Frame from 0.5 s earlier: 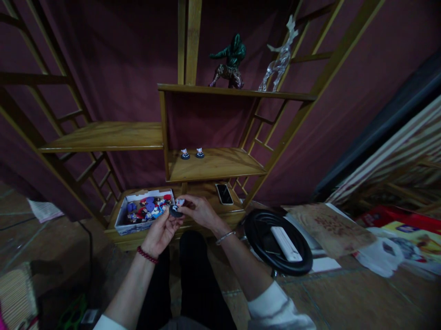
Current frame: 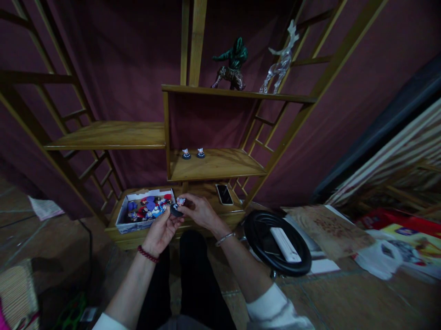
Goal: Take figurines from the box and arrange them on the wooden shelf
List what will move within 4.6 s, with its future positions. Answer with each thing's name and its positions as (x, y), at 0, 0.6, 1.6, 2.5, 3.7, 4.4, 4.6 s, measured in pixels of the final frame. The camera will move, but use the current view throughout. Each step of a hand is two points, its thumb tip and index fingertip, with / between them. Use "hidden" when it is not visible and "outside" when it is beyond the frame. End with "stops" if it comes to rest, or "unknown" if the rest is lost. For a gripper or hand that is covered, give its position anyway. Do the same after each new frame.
small white cat figurine on a dark round base: (178, 206) (178, 206) (178, 203) (180, 203) (183, 202) (184, 201) (187, 200)
left hand: (172, 206)/(178, 208) (172, 207)/(177, 207) (174, 209)/(175, 203) (177, 209)/(177, 203) (179, 209)/(178, 203) (183, 208)/(181, 200) (185, 207)/(184, 200)
right hand: (178, 209)/(176, 199) (177, 208)/(176, 200) (178, 205)/(177, 200) (179, 205)/(178, 199) (183, 206)/(182, 202) (188, 205)/(185, 200) (191, 203)/(188, 200)

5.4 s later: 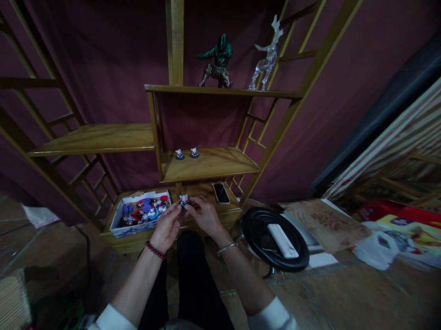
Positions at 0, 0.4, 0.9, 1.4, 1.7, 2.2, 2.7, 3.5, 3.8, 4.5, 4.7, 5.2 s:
small white cat figurine on a dark round base: (184, 202) (189, 200) (191, 199) (195, 198) (196, 198) (199, 196) (202, 193) (207, 192) (208, 192) (211, 189) (212, 187) (218, 179)
left hand: (182, 206)/(182, 201) (186, 204)/(186, 198) (189, 204)/(188, 200) (194, 202)/(192, 198) (195, 202)/(194, 198) (198, 201)/(196, 196) (201, 197)/(199, 191) (206, 196)/(205, 192) (208, 197)/(208, 193) (210, 193)/(207, 189) (211, 191)/(208, 188) (217, 183)/(213, 180)
right hand: (186, 206)/(185, 201) (188, 208)/(188, 199) (191, 208)/(191, 199) (198, 201)/(194, 197) (198, 201)/(195, 197) (200, 199)/(197, 194) (200, 201)/(200, 190) (208, 196)/(206, 190) (209, 195)/(206, 192) (210, 196)/(209, 185) (212, 194)/(211, 184) (217, 185)/(216, 177)

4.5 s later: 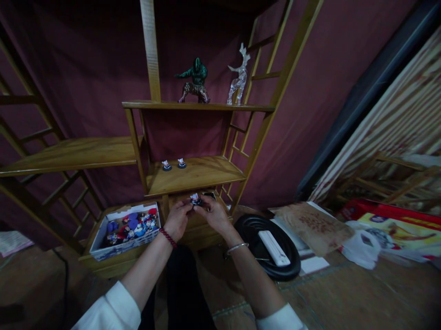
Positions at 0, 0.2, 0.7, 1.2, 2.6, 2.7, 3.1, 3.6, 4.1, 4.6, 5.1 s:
small white cat figurine on a dark round base: (196, 200) (197, 198) (202, 189) (203, 179) (206, 164) (206, 163) (205, 162) (203, 161) stops
left hand: (194, 204)/(191, 200) (196, 202)/(192, 199) (201, 193)/(197, 190) (201, 184)/(205, 180) (207, 177)/(205, 169) (207, 176)/(205, 168) (207, 175)/(203, 167) stops
right hand: (195, 207)/(194, 196) (197, 205)/(196, 195) (202, 195)/(201, 187) (203, 184)/(203, 178) (205, 168)/(205, 164) (204, 168)/(205, 164) (203, 166)/(204, 163) stops

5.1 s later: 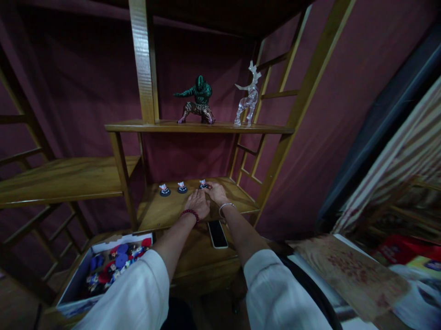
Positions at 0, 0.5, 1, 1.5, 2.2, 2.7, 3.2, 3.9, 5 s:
left hand: (208, 201)/(203, 191) (209, 201)/(203, 191) (208, 201)/(203, 191) (199, 204)/(198, 202) (194, 201)/(189, 190) stops

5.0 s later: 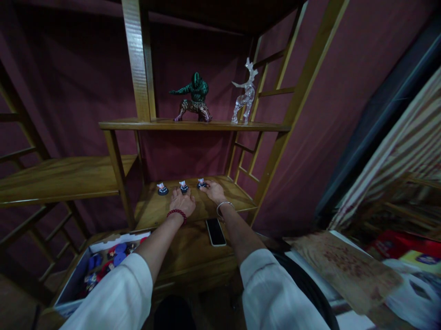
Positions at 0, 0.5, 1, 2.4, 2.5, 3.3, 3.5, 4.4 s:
left hand: (193, 197)/(189, 190) (193, 197)/(189, 189) (193, 197)/(189, 189) (193, 197)/(192, 190) (193, 198)/(191, 190) (185, 209)/(188, 208) (185, 214)/(188, 212) (152, 254)/(158, 251)
right hand: (201, 188)/(202, 184) (200, 188)/(202, 183) (200, 188)/(202, 184) (201, 188)/(202, 183) (201, 188)/(202, 182) (203, 196)/(201, 195) (198, 202)/(197, 202) (157, 247)/(156, 247)

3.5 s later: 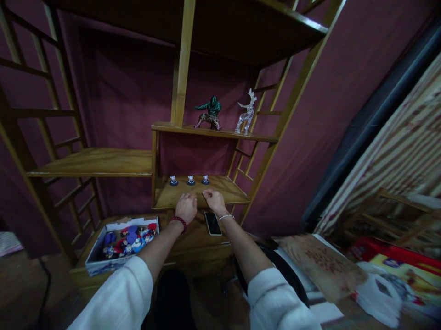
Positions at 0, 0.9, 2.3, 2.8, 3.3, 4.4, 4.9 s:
left hand: (195, 199)/(197, 199) (168, 229)/(171, 228) unknown
right hand: (204, 193)/(203, 194) (172, 224)/(170, 224) (148, 253)/(140, 250) (145, 251)/(140, 248) (146, 246)/(144, 240) (144, 247)/(143, 247) (145, 247)/(145, 246)

